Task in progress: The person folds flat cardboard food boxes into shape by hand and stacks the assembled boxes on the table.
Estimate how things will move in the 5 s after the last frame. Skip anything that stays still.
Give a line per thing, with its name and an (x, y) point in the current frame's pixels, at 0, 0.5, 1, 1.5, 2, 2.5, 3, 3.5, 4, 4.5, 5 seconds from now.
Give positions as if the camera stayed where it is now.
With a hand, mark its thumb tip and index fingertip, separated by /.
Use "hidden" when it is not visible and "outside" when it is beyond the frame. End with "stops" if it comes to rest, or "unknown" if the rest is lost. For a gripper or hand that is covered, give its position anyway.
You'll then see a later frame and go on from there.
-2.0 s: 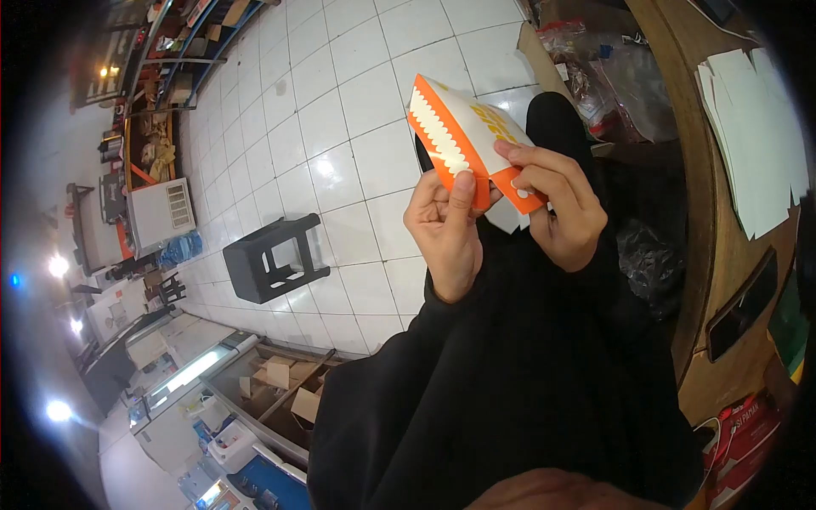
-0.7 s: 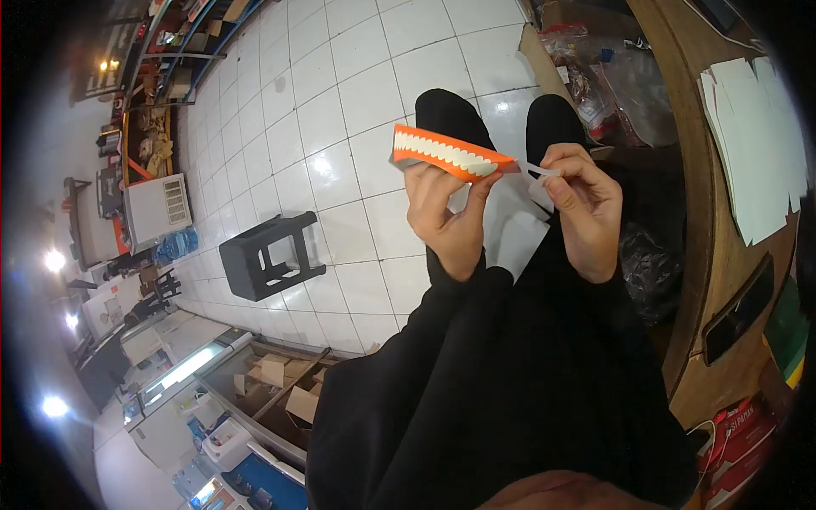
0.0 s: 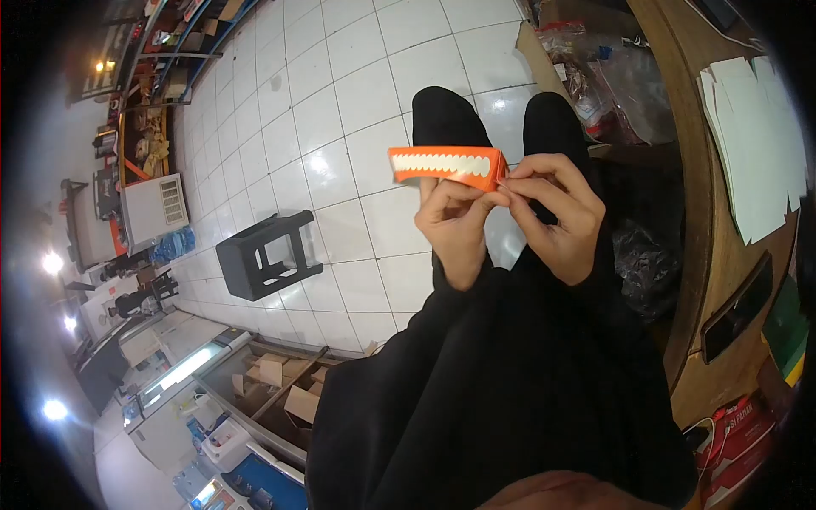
printed cardboard food box: (456, 172) (432, 142) (441, 153) (461, 161) (471, 168) (449, 180) (466, 166) (453, 139) (431, 209) (421, 201) (410, 177)
left hand: (499, 192)/(480, 194) (393, 186)/(390, 176) (474, 162)/(457, 141) (504, 169)/(484, 150) (514, 184)/(449, 137) (477, 180)/(454, 142) (473, 181)/(464, 155) (502, 209)/(508, 189) (445, 198)/(442, 195) (458, 201)/(457, 197) (457, 203)/(454, 191)
right hand: (512, 189)/(514, 178) (518, 163)/(538, 121) (521, 181)/(522, 157) (548, 185)/(550, 174) (545, 180)/(553, 166) (532, 189)/(538, 181) (519, 187)/(495, 161) (519, 161)/(507, 144) (479, 181)/(478, 172) (472, 198)/(472, 188) (472, 202)/(472, 167)

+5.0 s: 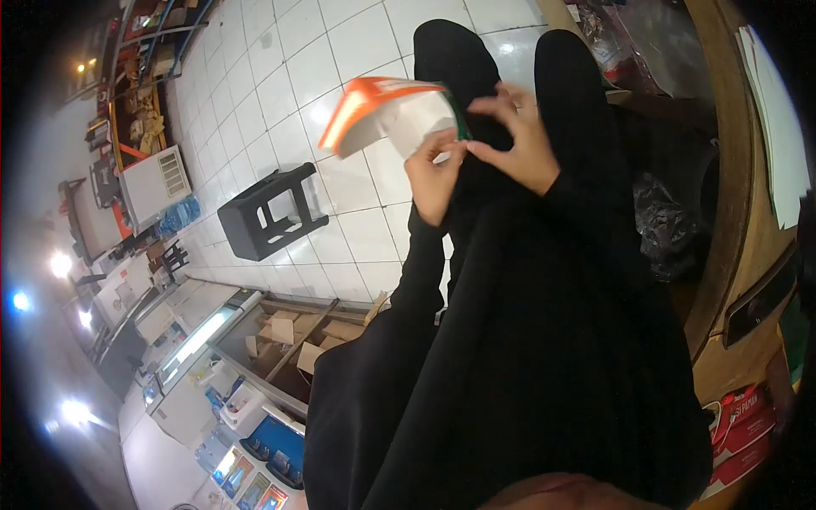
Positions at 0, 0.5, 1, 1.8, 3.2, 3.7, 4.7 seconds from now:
printed cardboard food box: (402, 117) (523, 174) (518, 106) hidden hidden hidden hidden
left hand: (461, 146)/(457, 133) (416, 105)/(446, 61) (436, 62)/(463, 66) (653, 234)/(677, 103) (509, 91)/(535, 91) (532, 132)/(530, 105) unknown
right hand: (478, 144)/(476, 104) (549, 85)/(524, 45) (558, 78)/(554, 57) unknown

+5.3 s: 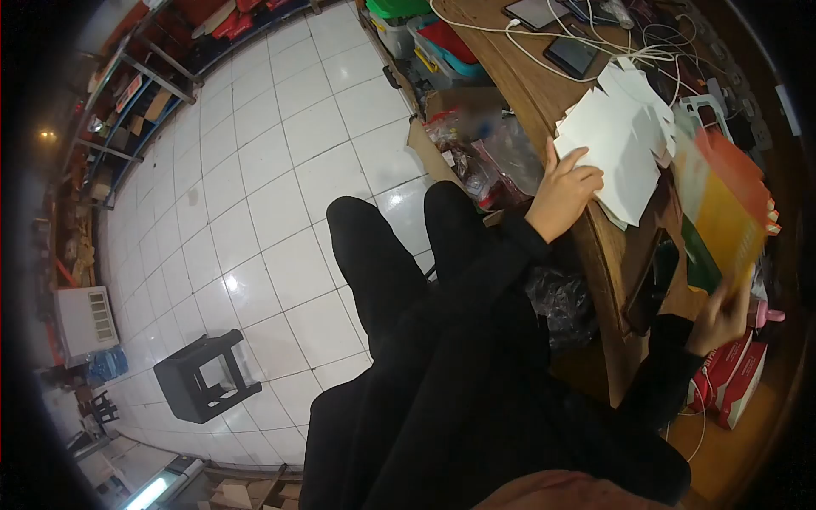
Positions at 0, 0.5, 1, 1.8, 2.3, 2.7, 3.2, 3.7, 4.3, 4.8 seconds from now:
printed cardboard food box: (720, 210) (447, 205) (444, 254) (387, 230) (385, 225) (388, 235) (381, 257) (379, 218) (410, 218) (415, 238)
left hand: (593, 194)/(598, 187) (451, 273)/(465, 275) (431, 253)/(427, 245) (430, 254)/(417, 250) (433, 252)/(425, 247) (430, 255)/(425, 244) (441, 273)/(427, 255) (431, 262)/(410, 236) (464, 251)/(456, 224) (450, 249)/(448, 248)
right hand: (733, 271)/(739, 263) (564, 271)/(535, 257) (451, 231)/(463, 226) (454, 244)/(448, 226) (462, 230)/(461, 225) (459, 251)/(458, 242) (451, 266)/(449, 255) (447, 263)/(424, 242) (488, 201)/(473, 184) (488, 213)/(482, 202)

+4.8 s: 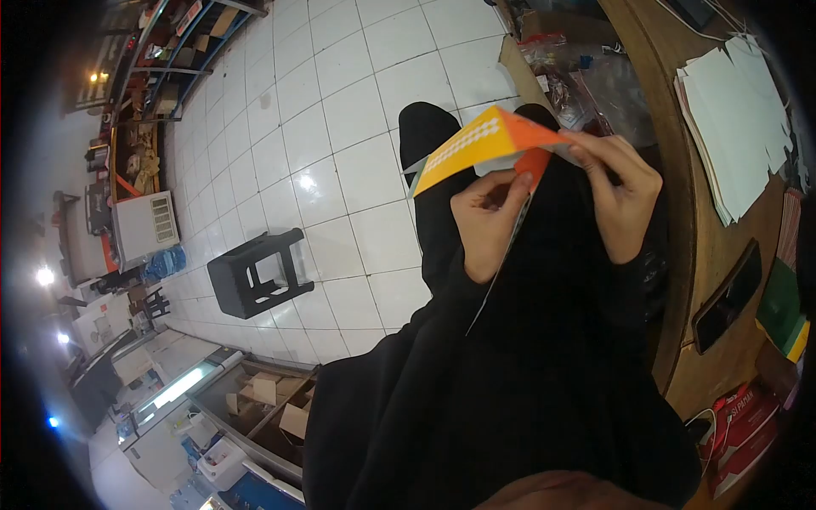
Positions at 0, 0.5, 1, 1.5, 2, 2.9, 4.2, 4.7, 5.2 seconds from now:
printed cardboard food box: (491, 159) (490, 156) (484, 150) (408, 140) (428, 145) (402, 184) (436, 138) (507, 158) (515, 158)
left hand: (528, 180)/(525, 179) (531, 177)/(526, 171) (515, 176)/(508, 164) (430, 154)/(429, 143) (463, 213)/(458, 201) (465, 201)/(464, 196) (467, 197)/(464, 189) (505, 162)/(495, 149) (501, 173)/(487, 163)
right hand: (581, 147)/(575, 131) (568, 150)/(565, 136) (543, 167)/(540, 156) (456, 238)/(458, 163) (474, 170)/(465, 168) (474, 194)/(478, 190) (494, 164)/(501, 138) (540, 180)/(550, 170) (546, 194)/(544, 185)

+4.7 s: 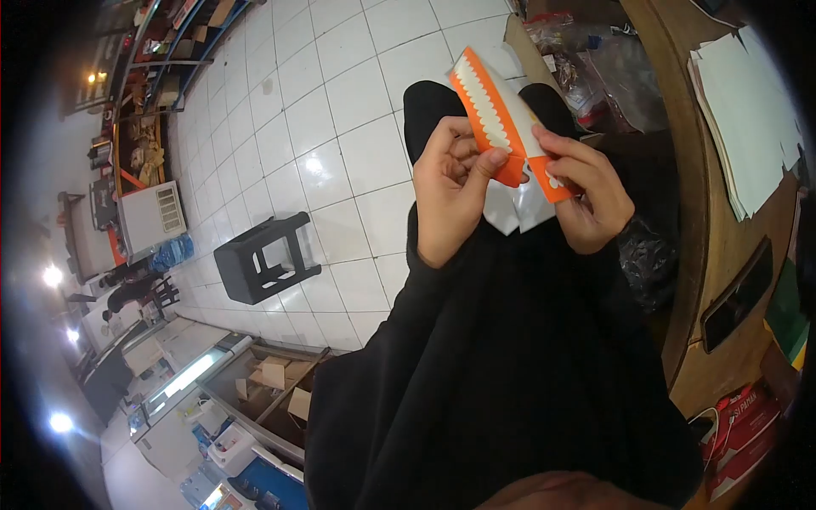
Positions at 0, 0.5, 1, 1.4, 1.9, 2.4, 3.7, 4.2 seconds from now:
printed cardboard food box: (507, 140) (516, 141) (514, 137) (492, 114) (487, 149) (479, 150) (467, 166) (500, 124)
left hand: (505, 145)/(493, 131) (500, 157)/(485, 146) (509, 161)/(493, 144) (488, 150)/(472, 138) (514, 158)/(495, 139) (497, 138)/(483, 135) (524, 184)/(501, 156) (471, 162)/(467, 140)
right hand: (544, 164)/(554, 154) (549, 179)/(547, 170) (554, 168)/(556, 158) (560, 183)/(561, 167) (562, 166)/(566, 153) (540, 179)/(546, 174) (543, 180)/(550, 172) (498, 182)/(499, 162)

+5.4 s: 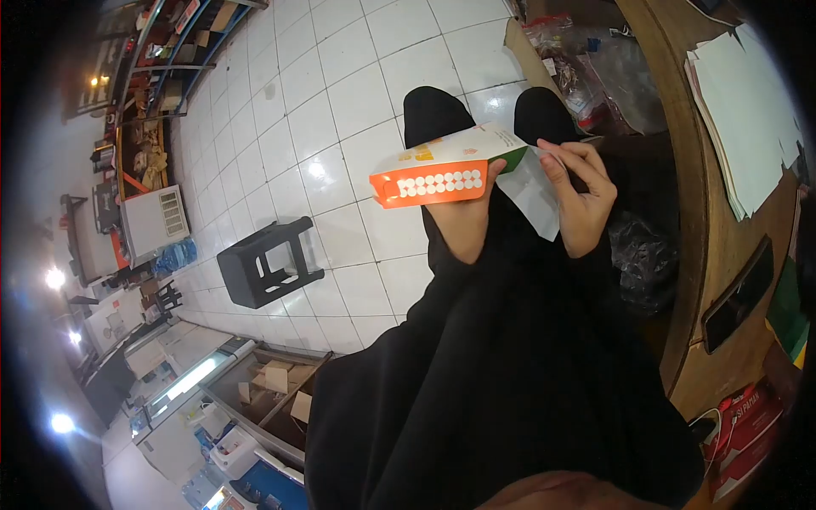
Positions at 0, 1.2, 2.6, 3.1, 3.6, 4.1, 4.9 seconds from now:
printed cardboard food box: (459, 168) (447, 180) (433, 201) (401, 193) (485, 163) (525, 214) (568, 163)
left hand: (508, 167)/(473, 150) (497, 178)/(493, 161) (439, 183)/(438, 175) (459, 194)/(449, 179) (508, 241)/(510, 225) (502, 139)/(495, 152) (482, 144)/(487, 131)
right hand: (542, 163)/(545, 144) (530, 169)/(534, 156) (481, 173)/(483, 164) (467, 185)/(464, 179) (493, 152)/(503, 99) (555, 126)/(539, 120) (616, 270)/(557, 172)

